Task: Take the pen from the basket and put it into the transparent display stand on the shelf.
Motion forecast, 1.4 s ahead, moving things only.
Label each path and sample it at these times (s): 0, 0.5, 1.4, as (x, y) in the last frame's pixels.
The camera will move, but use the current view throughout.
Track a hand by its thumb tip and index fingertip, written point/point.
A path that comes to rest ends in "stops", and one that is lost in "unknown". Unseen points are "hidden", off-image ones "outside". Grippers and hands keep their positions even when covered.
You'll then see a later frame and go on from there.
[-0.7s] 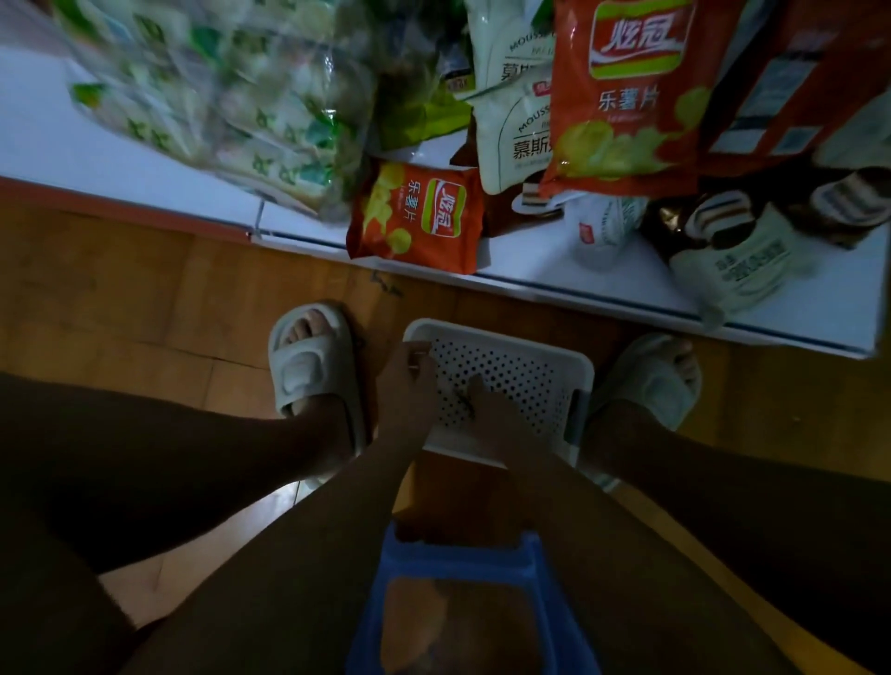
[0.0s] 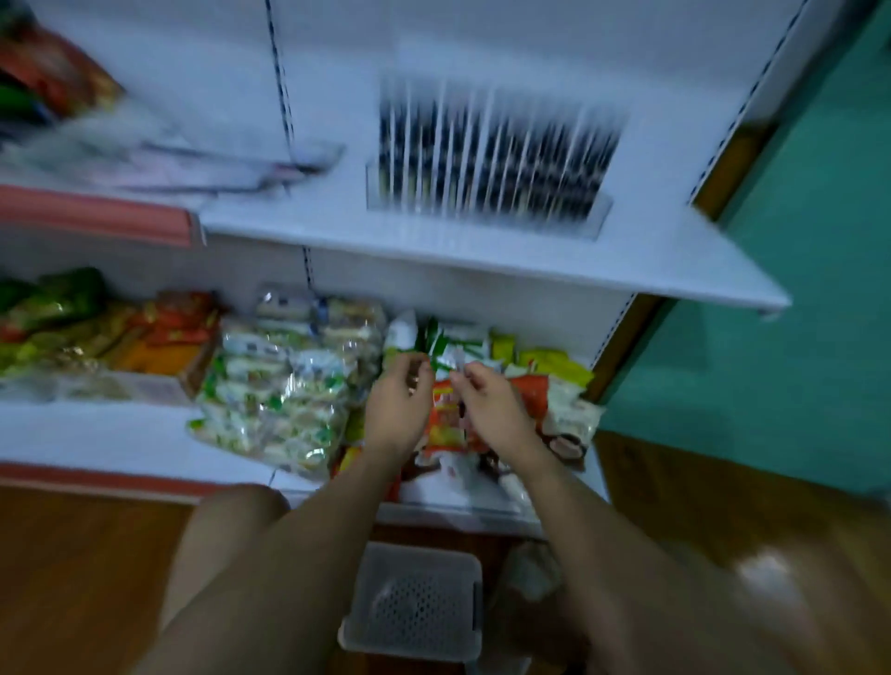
black pen with clear cap: (451, 363) (595, 118) (606, 164)
left hand: (425, 361)/(429, 362) (417, 175)/(355, 133) (424, 206)/(378, 155)
right hand: (451, 374)/(462, 397) (592, 99)/(592, 117) (613, 150)/(614, 166)

